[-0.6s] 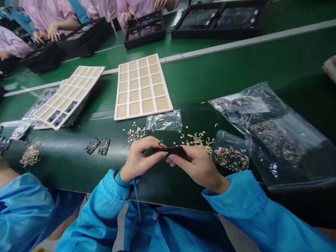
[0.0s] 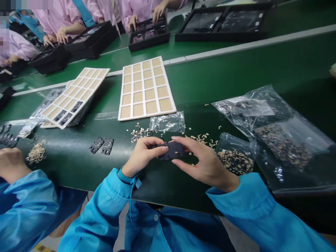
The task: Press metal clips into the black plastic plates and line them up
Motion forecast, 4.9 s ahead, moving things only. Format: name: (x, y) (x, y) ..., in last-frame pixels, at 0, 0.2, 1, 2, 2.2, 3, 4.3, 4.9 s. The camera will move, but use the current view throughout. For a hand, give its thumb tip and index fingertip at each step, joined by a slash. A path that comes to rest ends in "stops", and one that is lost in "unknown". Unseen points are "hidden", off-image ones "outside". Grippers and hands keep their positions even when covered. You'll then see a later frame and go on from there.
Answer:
black plastic plate: (172, 150) (172, 151) (173, 157) (178, 162) (178, 162) (179, 158) (173, 168) (176, 167)
left hand: (173, 148)/(166, 150) (172, 149)/(167, 145) (162, 155)/(167, 154) (167, 172)/(170, 166) (167, 172)/(170, 166) (172, 179)/(172, 162) (165, 170)/(166, 169) (163, 171)/(165, 167)
right hand: (174, 157)/(169, 138) (175, 156)/(169, 142) (175, 162)/(169, 146) (176, 169)/(169, 150) (176, 168)/(168, 150) (177, 163)/(171, 146) (170, 170)/(162, 157) (174, 174)/(168, 156)

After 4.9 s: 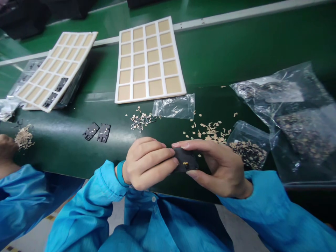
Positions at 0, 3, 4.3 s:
black plastic plate: (184, 160) (71, 132) (71, 132)
black plastic plate: hidden outside (155, 160)
left hand: (173, 167)/(174, 162) (146, 127)/(142, 124) (137, 111)/(138, 114)
right hand: (183, 168)/(180, 149) (248, 194)/(231, 179) (150, 161)/(146, 149)

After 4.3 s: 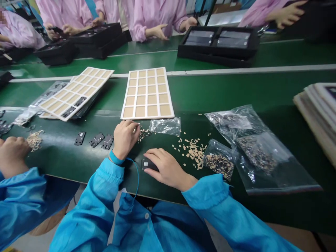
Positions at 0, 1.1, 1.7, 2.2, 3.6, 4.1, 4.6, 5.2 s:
small dark metal clip: hidden (165, 148) (169, 144) (171, 141) (172, 144) (172, 144) (174, 144) (160, 127)
left hand: (140, 125)/(140, 128) (164, 149)/(165, 146) (173, 139)/(178, 138) (169, 143)/(170, 145) (170, 147)/(174, 147) (171, 147)/(174, 148) (170, 146)/(174, 146) (157, 132)/(160, 129)
right hand: (146, 166)/(144, 156) (167, 147)/(162, 150) (194, 131)/(187, 132) (175, 142)/(170, 143) (174, 142)/(169, 147) (174, 142)/(170, 147) (181, 140)/(178, 145) (198, 139)/(190, 139)

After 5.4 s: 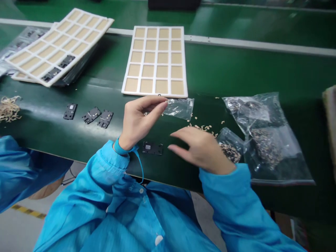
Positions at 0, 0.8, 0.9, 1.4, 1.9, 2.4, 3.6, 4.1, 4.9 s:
black plastic plate: (153, 148) (190, 128) (191, 129) (188, 131) (188, 130) (189, 131) (187, 130) (194, 132) (189, 128)
small dark metal clip: (169, 102) (177, 125) (177, 128) (180, 134) (180, 132) (181, 132) hidden hidden (176, 119)
left hand: (166, 104)/(167, 101) (175, 127)/(174, 127) (176, 129)/(173, 130) (180, 135)/(176, 138) (181, 133)/(177, 136) (181, 132)/(177, 135) (182, 131)/(179, 135) (178, 124)/(188, 120) (182, 134)/(182, 130)
right hand: (173, 143)/(172, 134) (189, 123)/(192, 112) (189, 123)/(191, 115) (186, 126)/(186, 117) (188, 125)/(187, 117) (188, 126)/(187, 117) (180, 129)/(181, 120) (184, 129)/(185, 127) (191, 136)/(187, 116)

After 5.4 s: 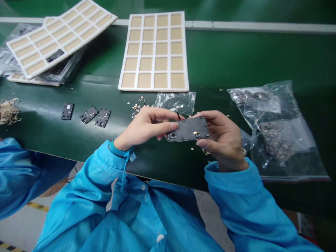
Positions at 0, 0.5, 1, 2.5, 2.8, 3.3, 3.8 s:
black plastic plate: (188, 130) (185, 131) (186, 132) (191, 136) (190, 137) (194, 134) (194, 131)
left hand: (182, 127)/(184, 123) (184, 127)/(182, 124) (180, 122)/(182, 121) (176, 146)/(184, 140) (178, 146)/(185, 141) (179, 147)/(187, 139) (186, 146)/(195, 127)
right hand: (193, 139)/(194, 119) (191, 139)/(195, 117) (194, 141)/(193, 118) (192, 146)/(193, 123) (190, 147)/(193, 123) (193, 144)/(196, 122) (195, 137)/(191, 118)

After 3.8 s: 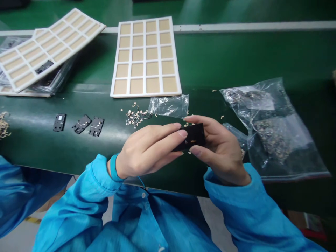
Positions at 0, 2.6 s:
black plastic plate: (189, 137) (73, 109)
left hand: (181, 155)/(187, 136) (145, 118)/(144, 123)
right hand: (188, 147)/(184, 126) (221, 183)/(211, 179)

